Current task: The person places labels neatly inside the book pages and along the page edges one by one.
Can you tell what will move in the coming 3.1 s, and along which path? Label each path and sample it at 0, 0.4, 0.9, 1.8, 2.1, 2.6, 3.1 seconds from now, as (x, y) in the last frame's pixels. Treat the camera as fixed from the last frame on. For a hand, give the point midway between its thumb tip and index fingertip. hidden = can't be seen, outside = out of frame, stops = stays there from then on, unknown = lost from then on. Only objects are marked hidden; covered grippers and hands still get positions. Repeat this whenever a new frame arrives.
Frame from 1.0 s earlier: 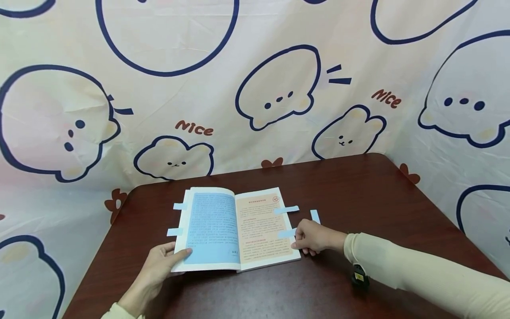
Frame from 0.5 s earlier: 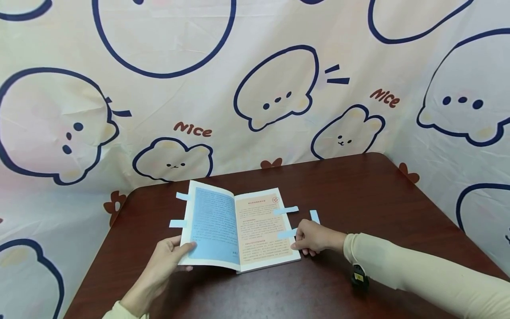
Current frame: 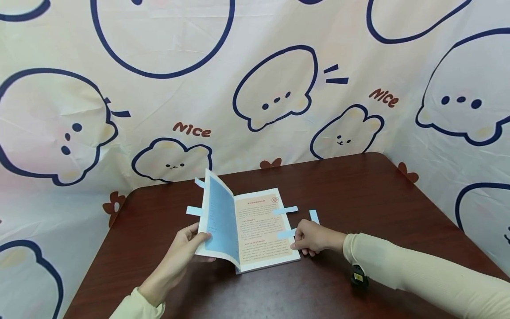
illustrated paperback book with blue label tabs: (243, 227) (255, 229) (261, 226) stops
left hand: (207, 228) (226, 223) (256, 221) (280, 234) (282, 236) (286, 239) unknown
right hand: (292, 249) (292, 250) (292, 249) (292, 250) (293, 250) (299, 233) unknown

